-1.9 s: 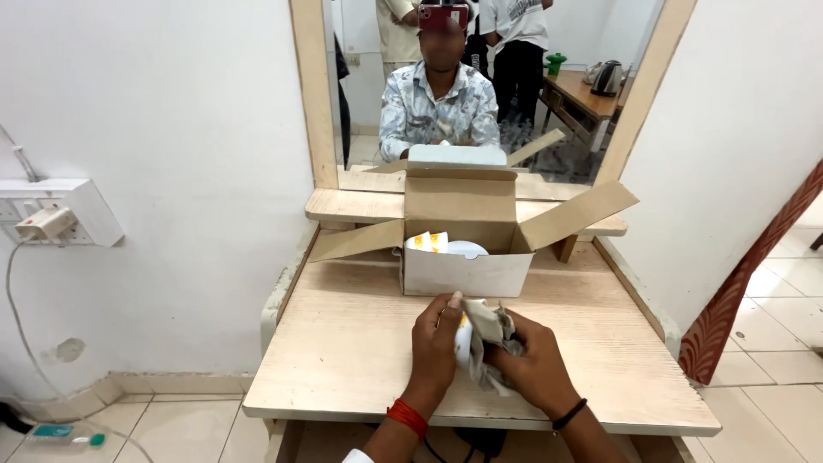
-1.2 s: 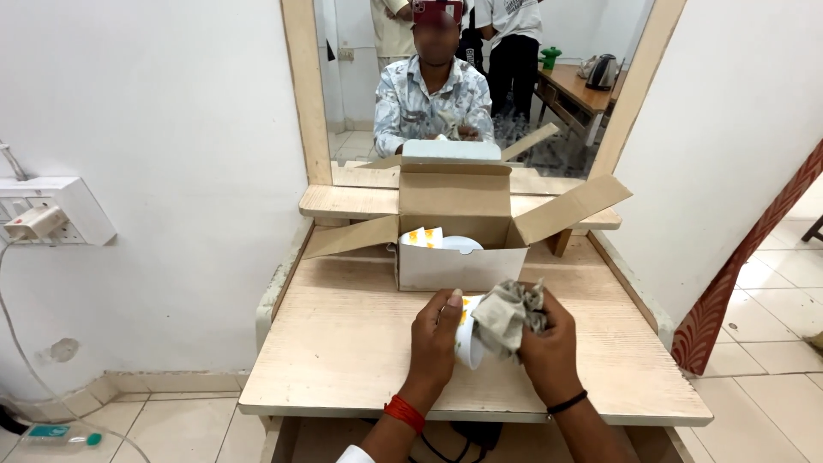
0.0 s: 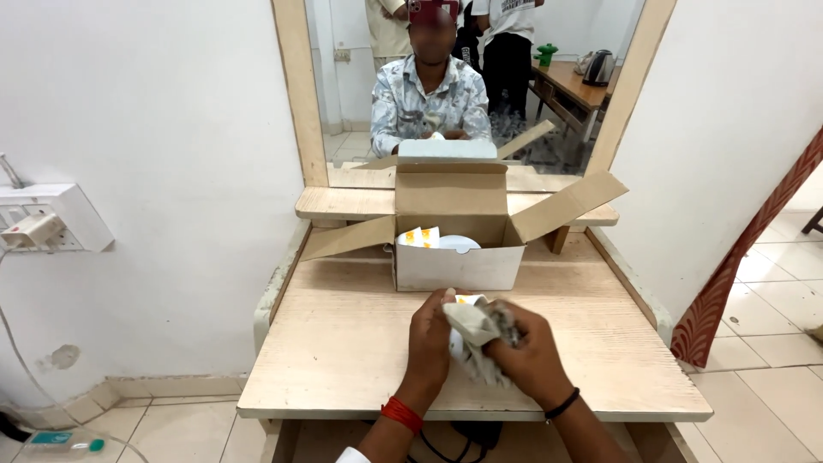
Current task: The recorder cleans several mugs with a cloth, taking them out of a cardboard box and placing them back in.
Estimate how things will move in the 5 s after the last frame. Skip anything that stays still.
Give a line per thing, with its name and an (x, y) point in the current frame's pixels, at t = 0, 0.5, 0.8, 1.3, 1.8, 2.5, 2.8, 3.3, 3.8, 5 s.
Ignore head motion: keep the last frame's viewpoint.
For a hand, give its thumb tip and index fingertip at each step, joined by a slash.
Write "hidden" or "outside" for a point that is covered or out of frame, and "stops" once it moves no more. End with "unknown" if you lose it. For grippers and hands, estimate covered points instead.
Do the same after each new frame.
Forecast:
white mug with yellow flowers: (460, 329) (464, 323) (466, 313) (441, 306) (439, 317) (460, 310) (459, 319) (465, 318) (457, 333) (467, 347)
grey cleaning cloth: (484, 334) (515, 319) (518, 304) (494, 323) (487, 332) (474, 335) (499, 327) (502, 331) (501, 338) (493, 349)
left hand: (444, 296)/(470, 300) (458, 297)/(469, 293) (462, 300)/(455, 285) (454, 290)/(441, 292) (451, 297)/(458, 311) (448, 302)/(457, 312) (416, 291)/(445, 291) (429, 293)/(457, 301) (433, 301)/(445, 309) (465, 302)/(463, 340)
right hand: (483, 344)/(476, 319) (507, 322)/(500, 300) (528, 305)/(522, 288) (495, 323)/(509, 296) (495, 332)/(501, 297) (491, 329)/(490, 307) (518, 329)/(502, 288) (474, 332)/(492, 337) (484, 320)/(488, 304) (479, 325)/(488, 332)

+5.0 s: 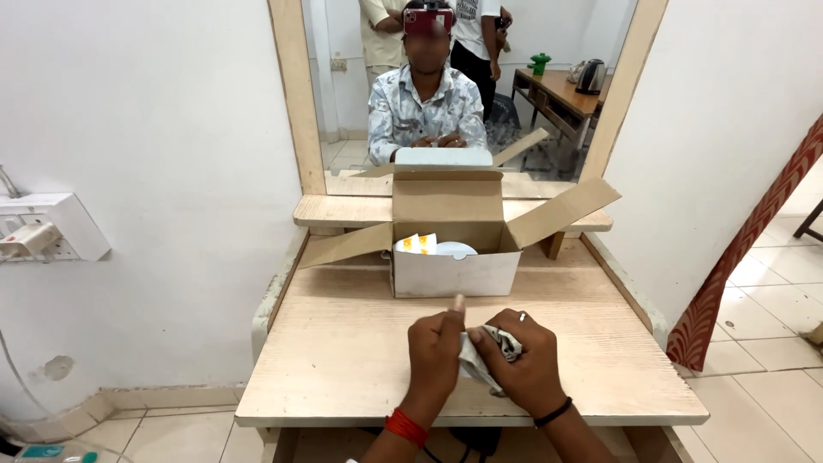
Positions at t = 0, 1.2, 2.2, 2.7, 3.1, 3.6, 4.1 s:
white mug with yellow flowers: (463, 352) (464, 360) (476, 346) (466, 361) (476, 359) (467, 348) (443, 318)
grey cleaning cloth: (489, 354) (488, 358) (522, 349) (500, 359) (500, 354) (510, 355) (481, 339)
left hand: (461, 307)/(459, 346) (461, 308)/(461, 348) (440, 302)/(453, 333) (455, 314)/(460, 346) (459, 311)/(463, 344) (438, 305)/(454, 323) (420, 297)/(439, 297)
right hand: (474, 331)/(484, 337) (474, 336)/(487, 348) (517, 310)/(508, 341) (489, 328)/(493, 348) (497, 318)/(499, 343) (494, 322)/(494, 342) (501, 363)/(487, 318)

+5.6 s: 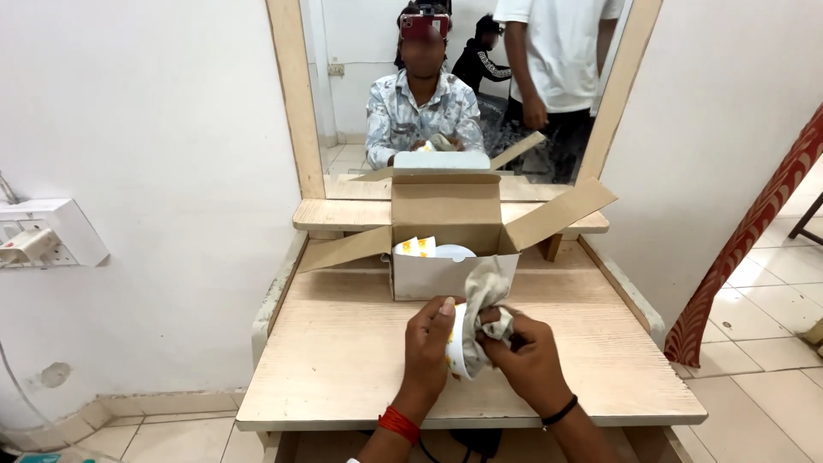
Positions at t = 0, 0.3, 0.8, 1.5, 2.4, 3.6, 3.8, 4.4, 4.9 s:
white mug with yellow flowers: (457, 342) (459, 342) (462, 342) (452, 332) (437, 317) (436, 337) (440, 333) (448, 343) (445, 338)
grey cleaning cloth: (486, 315) (484, 326) (491, 331) (489, 338) (482, 330) (483, 349) (484, 347) (488, 339) (499, 341)
left hand: (449, 305)/(469, 306) (450, 305)/(473, 310) (462, 311)/(477, 312) (448, 304)/(465, 304) (445, 298)/(445, 298) (422, 297)/(440, 310) (449, 305)/(453, 315) (436, 302)/(440, 321) (415, 299)/(432, 308)
right hand: (479, 345)/(475, 332) (479, 348)/(477, 330) (480, 346)/(482, 331) (502, 331)/(481, 336) (489, 357)/(484, 299) (477, 369)/(470, 335) (482, 360)/(478, 353) (484, 360)/(481, 352) (486, 359)/(481, 343)

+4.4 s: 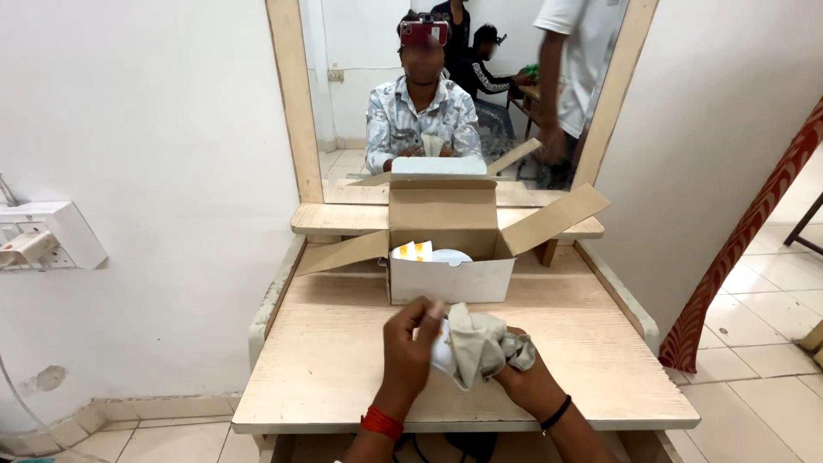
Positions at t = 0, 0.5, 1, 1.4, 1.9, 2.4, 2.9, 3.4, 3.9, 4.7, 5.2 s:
white mug with yellow flowers: (444, 347) (441, 342) (436, 344) (440, 319) (442, 315) (439, 323) (452, 328) (456, 337) (453, 337) (449, 345) (448, 332)
grey cleaning cloth: (484, 343) (494, 345) (487, 349) (476, 338) (482, 336) (470, 354) (520, 314) (498, 332) (479, 323) (477, 347) (477, 338)
left hand: (431, 306)/(435, 325) (411, 303)/(428, 312) (410, 307)/(426, 316) (443, 311)/(442, 301) (432, 305)/(448, 300) (411, 299)/(454, 309) (446, 316)/(447, 288) (465, 322)/(462, 303) (452, 318)/(457, 304) (441, 311)/(458, 318) (434, 305)/(449, 306)
right hand: (479, 364)/(476, 356) (482, 363)/(477, 347) (478, 367)/(479, 344) (479, 359)/(477, 329) (482, 364)/(476, 346) (466, 374)/(462, 343) (496, 342)/(499, 311) (499, 364)/(489, 316) (481, 347)/(477, 304) (471, 363)/(461, 333) (452, 362)/(460, 319)

